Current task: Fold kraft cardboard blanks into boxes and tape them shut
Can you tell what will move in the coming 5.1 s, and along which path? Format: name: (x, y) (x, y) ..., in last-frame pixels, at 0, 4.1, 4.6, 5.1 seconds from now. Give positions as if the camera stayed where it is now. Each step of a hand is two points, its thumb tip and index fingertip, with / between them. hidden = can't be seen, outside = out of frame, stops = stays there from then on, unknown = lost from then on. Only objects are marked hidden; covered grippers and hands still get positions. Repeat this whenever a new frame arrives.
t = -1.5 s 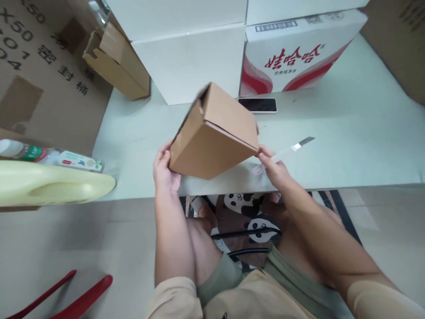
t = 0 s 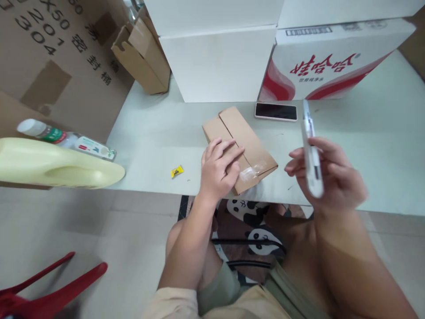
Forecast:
kraft cardboard box: (240, 149) hidden (229, 146) (248, 152)
white utility knife: (311, 151) hidden (295, 154) (295, 154)

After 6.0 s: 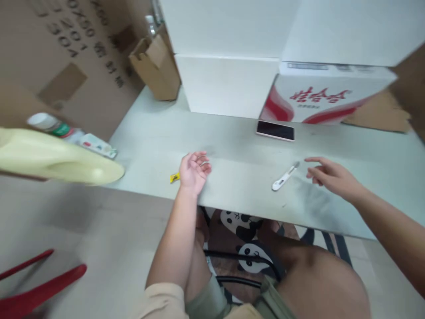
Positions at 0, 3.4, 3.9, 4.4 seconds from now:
kraft cardboard box: (157, 66) (235, 158) (237, 164) (233, 142)
white utility knife: (286, 176) hidden (313, 178) (281, 183)
left hand: (191, 153)/(202, 155) (197, 150)/(196, 140) (198, 155)/(207, 149) (189, 151)/(199, 150)

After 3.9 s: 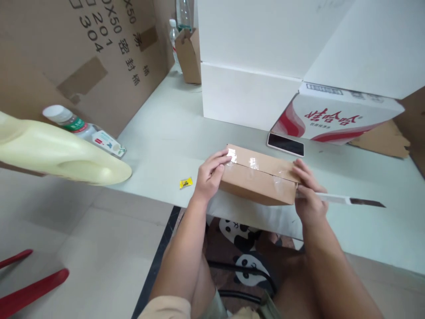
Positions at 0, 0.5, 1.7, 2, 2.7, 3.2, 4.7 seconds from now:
kraft cardboard box: (259, 175) (254, 153) (252, 176) (256, 170) (256, 169) (255, 169) (253, 172)
white utility knife: (342, 199) (310, 201) (308, 178) (328, 192) (305, 214) (312, 220) (298, 183)
left hand: (223, 163)/(231, 158) (208, 157)/(216, 156) (239, 174)/(245, 163) (246, 173)/(248, 160) (248, 175)/(248, 159) (250, 173)/(247, 158) (214, 164)/(215, 154)
right hand: (298, 185)/(294, 171) (276, 191)/(290, 161) (305, 177)/(308, 175) (322, 199)/(315, 182) (292, 211)/(285, 204) (300, 215)/(288, 209) (284, 196)/(283, 179)

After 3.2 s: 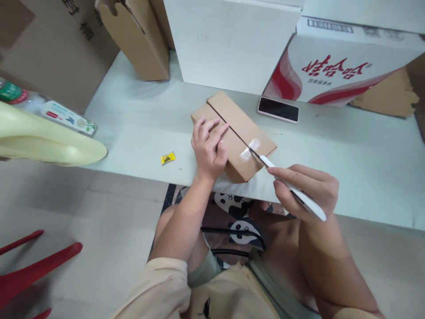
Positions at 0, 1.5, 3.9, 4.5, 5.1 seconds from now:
kraft cardboard box: (234, 136) (208, 139) (222, 181) (224, 144) (234, 142)
white utility knife: (287, 183) (270, 151) (277, 145) stops
left hand: (225, 139)/(226, 124) (184, 132)/(187, 121) unknown
right hand: (277, 179)/(263, 175) (270, 166)/(270, 149) (301, 155)/(291, 146) (319, 146)/(291, 150) (302, 164)/(291, 171)

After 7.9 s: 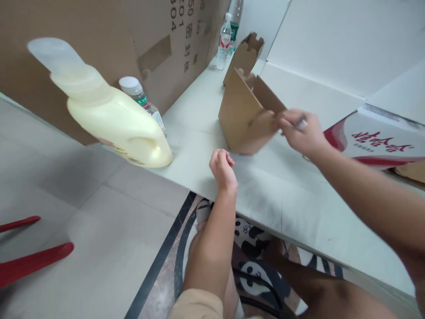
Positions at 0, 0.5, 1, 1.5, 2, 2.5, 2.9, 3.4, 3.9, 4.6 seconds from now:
kraft cardboard box: (249, 111) (339, 195) (336, 191) (335, 193) (353, 222) (345, 212) (347, 214) (327, 176) (345, 202) (318, 200)
white utility knife: (301, 127) (421, 270) (384, 254) (332, 246) (357, 253) (361, 231) (365, 238) (367, 235) (405, 255) outside
left hand: (222, 148)/(228, 159) (301, 167)/(307, 161) (325, 179)/(322, 177) (339, 200)/(321, 194) (366, 239)/(344, 205) (368, 217)/(351, 204) (370, 250)/(367, 204) (394, 198)/(348, 177) (328, 207)/(317, 201) (368, 196)/(365, 180)
right hand: (270, 117)/(269, 124) (372, 198)/(380, 179) (390, 221)/(394, 201) (410, 250)/(383, 224) outside outside/(416, 229) outside/(419, 229) (410, 242)/(388, 224) outside outside

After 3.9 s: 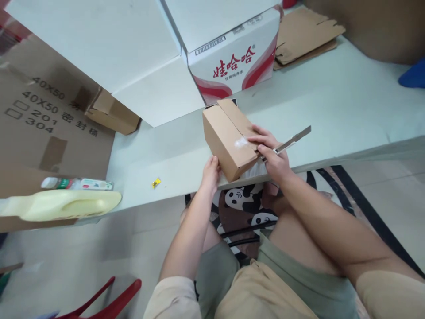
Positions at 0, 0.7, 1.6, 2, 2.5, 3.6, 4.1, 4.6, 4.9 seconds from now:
kraft cardboard box: (230, 139) (226, 148) (232, 154) (232, 152) (231, 153) hidden (208, 163) (208, 158) (206, 156)
white utility knife: (286, 145) (300, 143) (258, 174) (251, 173) (296, 172) (247, 141) stops
left hand: (217, 154)/(220, 152) (225, 128)/(223, 116) (227, 120)/(223, 122) (229, 121)/(226, 120) (225, 115)/(222, 114) unknown
right hand: (259, 146)/(247, 139) (267, 136)/(261, 133) (242, 176)/(237, 173) (240, 171)/(232, 170) (284, 167)/(272, 164) (244, 165)/(239, 160) (236, 172)/(232, 157) (234, 169)/(238, 154) (236, 163)/(236, 159)

